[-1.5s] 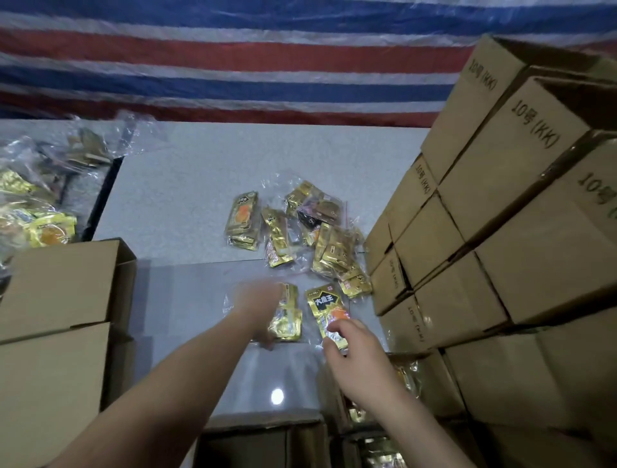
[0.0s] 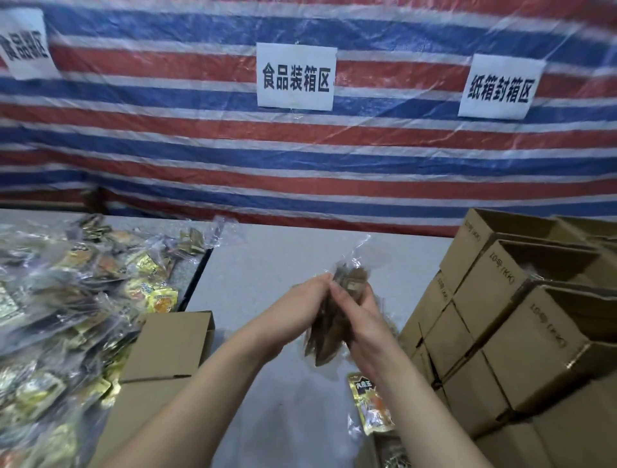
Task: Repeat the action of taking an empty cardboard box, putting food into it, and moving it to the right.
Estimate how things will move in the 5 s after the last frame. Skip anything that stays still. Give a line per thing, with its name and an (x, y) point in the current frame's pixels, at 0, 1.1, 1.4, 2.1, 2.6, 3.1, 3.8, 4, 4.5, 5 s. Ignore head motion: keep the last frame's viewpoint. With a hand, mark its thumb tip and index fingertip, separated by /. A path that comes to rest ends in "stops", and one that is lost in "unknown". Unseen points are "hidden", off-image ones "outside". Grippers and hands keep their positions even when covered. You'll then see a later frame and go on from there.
clear bag of gold snack packets: (335, 317) outside outside outside outside outside outside stops
clear bag of gold and orange snack packets: (370, 403) (370, 403) (370, 403) (370, 403) (370, 403) (370, 403) (371, 402) (371, 404) (339, 399) (360, 332)
left hand: (330, 277)/(354, 289) outside outside outside (270, 467)/outside (270, 463)/outside (364, 386)/(342, 383) (386, 407)/(348, 383) (357, 401)/(328, 376) (367, 349)/(360, 301)
right hand: (322, 281)/(332, 277) outside outside outside outside outside (397, 374)/(393, 367) (402, 380)/(403, 367) (398, 378)/(396, 369) (402, 315)/(353, 319)

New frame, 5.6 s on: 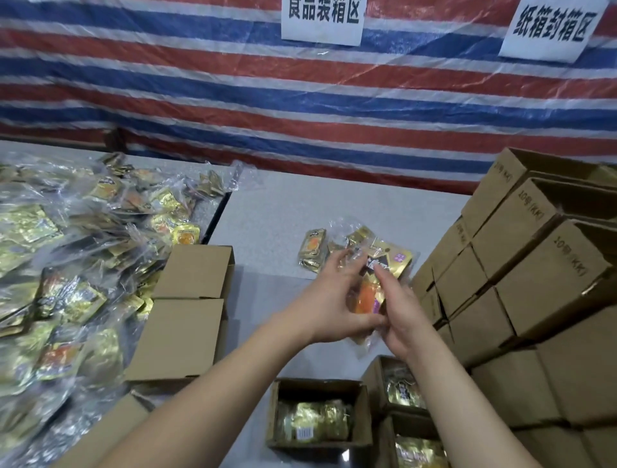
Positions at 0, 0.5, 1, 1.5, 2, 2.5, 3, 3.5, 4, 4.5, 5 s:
small open cardboard box: (318, 415) (309, 418) (316, 416) (319, 419) (319, 411) (307, 367) (331, 331) (389, 337) (387, 338) (395, 331) (395, 331)
clear bag of gold and orange snack packets: (376, 288) (319, 384) (292, 416) (308, 415) (308, 406) (305, 362) (333, 324) (393, 336) stops
left hand: (386, 318)/(368, 247) (282, 384)/(285, 367) (278, 382)/(287, 375) (279, 380)/(287, 369) (278, 379)/(287, 368) (281, 334)/(288, 334) (309, 299)/(313, 299) (372, 308)/(374, 307) (361, 292)/(351, 283) (230, 275)/(210, 265) (219, 274)/(211, 258)
right hand: (371, 261)/(357, 263) (316, 399)/(303, 370) (299, 429)/(294, 403) (288, 427)/(291, 434) (295, 408)/(304, 420) (329, 344)/(326, 324) (360, 321)/(353, 293) (407, 333)/(417, 302) (402, 314)/(404, 302) (312, 282)/(316, 268) (295, 275)/(299, 262)

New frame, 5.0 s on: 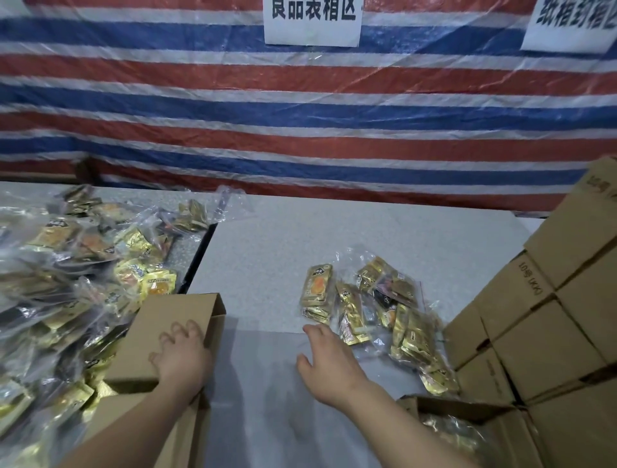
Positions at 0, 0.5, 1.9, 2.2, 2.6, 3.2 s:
small open cardboard box: (166, 340) (267, 277) outside outside outside hidden
left hand: (197, 346)/(186, 322) (235, 241)/(246, 235) (317, 460)/(322, 457) (332, 461)/(329, 452) (396, 321)/(383, 319) (430, 346)/(394, 303)
right hand: (299, 349)/(304, 325) (326, 241)/(347, 202) (366, 462)/(358, 441) outside/(352, 452) (437, 364)/(427, 360) (477, 371)/(469, 365)

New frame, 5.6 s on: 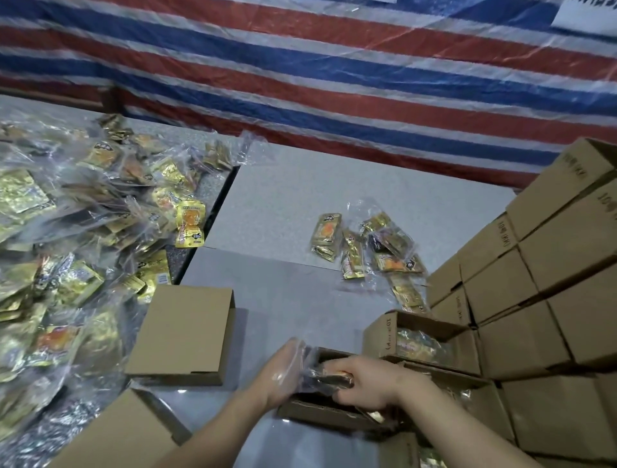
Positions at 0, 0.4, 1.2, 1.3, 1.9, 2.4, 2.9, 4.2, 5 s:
small open cardboard box: (333, 391) (336, 384) (341, 386) (337, 385) (335, 385) (334, 375) stops
clear bag of gold snack packets: (323, 378) (314, 380) (310, 384) (323, 390) (313, 384) (332, 378) stops
clear bag of gold and black snack packets: (392, 242) (392, 242) (392, 242) (392, 242) (392, 242) (392, 242) (396, 239) (411, 224) (447, 278)
left hand: (304, 350)/(307, 361) (299, 347)/(304, 353) (302, 349)/(307, 356) (302, 349)/(307, 356) (306, 341)/(307, 340) (378, 257)/(370, 251) (415, 248)/(400, 224) (411, 217)/(410, 214) (333, 307)/(323, 285)
right hand: (334, 396)/(316, 378) (323, 399)/(316, 383) (304, 383)/(299, 395) (318, 371)/(319, 389) (322, 371)/(332, 391) (412, 272)/(408, 272) (417, 264)/(413, 266) (476, 205)/(400, 205) (465, 265)/(447, 260)

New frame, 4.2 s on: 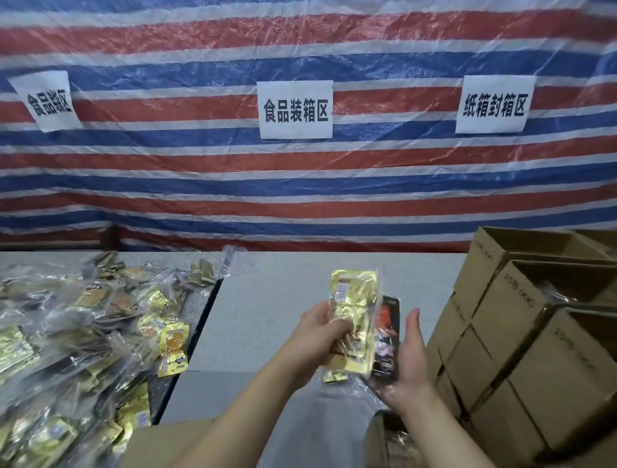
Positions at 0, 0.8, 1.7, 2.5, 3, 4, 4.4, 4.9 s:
clear bag of gold and black snack packets: (362, 326) (399, 379) outside outside outside outside outside outside
left hand: (352, 324)/(354, 320) (304, 428)/(296, 401) outside outside outside outside outside outside
right hand: (406, 303)/(348, 310) (409, 363)/(392, 361) outside outside outside outside outside outside

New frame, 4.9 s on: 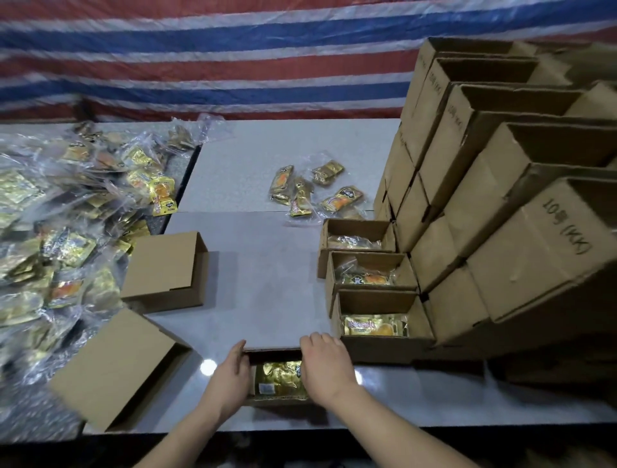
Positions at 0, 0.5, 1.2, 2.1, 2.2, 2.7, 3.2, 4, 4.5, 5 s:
small open cardboard box: (280, 377) (296, 406) (372, 375) (378, 378) (377, 373) hidden hidden hidden hidden hidden
small open cardboard box: (164, 270) (164, 270) (164, 270) (164, 270) (164, 270) (164, 270) (164, 271) (279, 248) (282, 277) (293, 288)
clear bag of gold and black snack packets: (280, 378) (302, 410) (375, 375) (377, 378) (377, 378) hidden hidden hidden hidden hidden
left hand: (244, 353)/(244, 338) (262, 382)/(270, 379) (333, 348)/(339, 358) (336, 332)/(320, 328) (309, 319)/(298, 315) (218, 261)/(223, 271) (185, 274)/(167, 254) (246, 209)/(253, 211) (261, 237)/(265, 239) (281, 192)/(283, 195)
right hand: (306, 355)/(304, 343) (331, 384)/(322, 372) (394, 384)/(390, 353) (392, 343)/(387, 311) (382, 325)/(380, 297) (309, 272)/(305, 262) (293, 229)/(293, 217) (285, 208)/(287, 183) (298, 248)/(293, 224) (304, 214)/(310, 200)

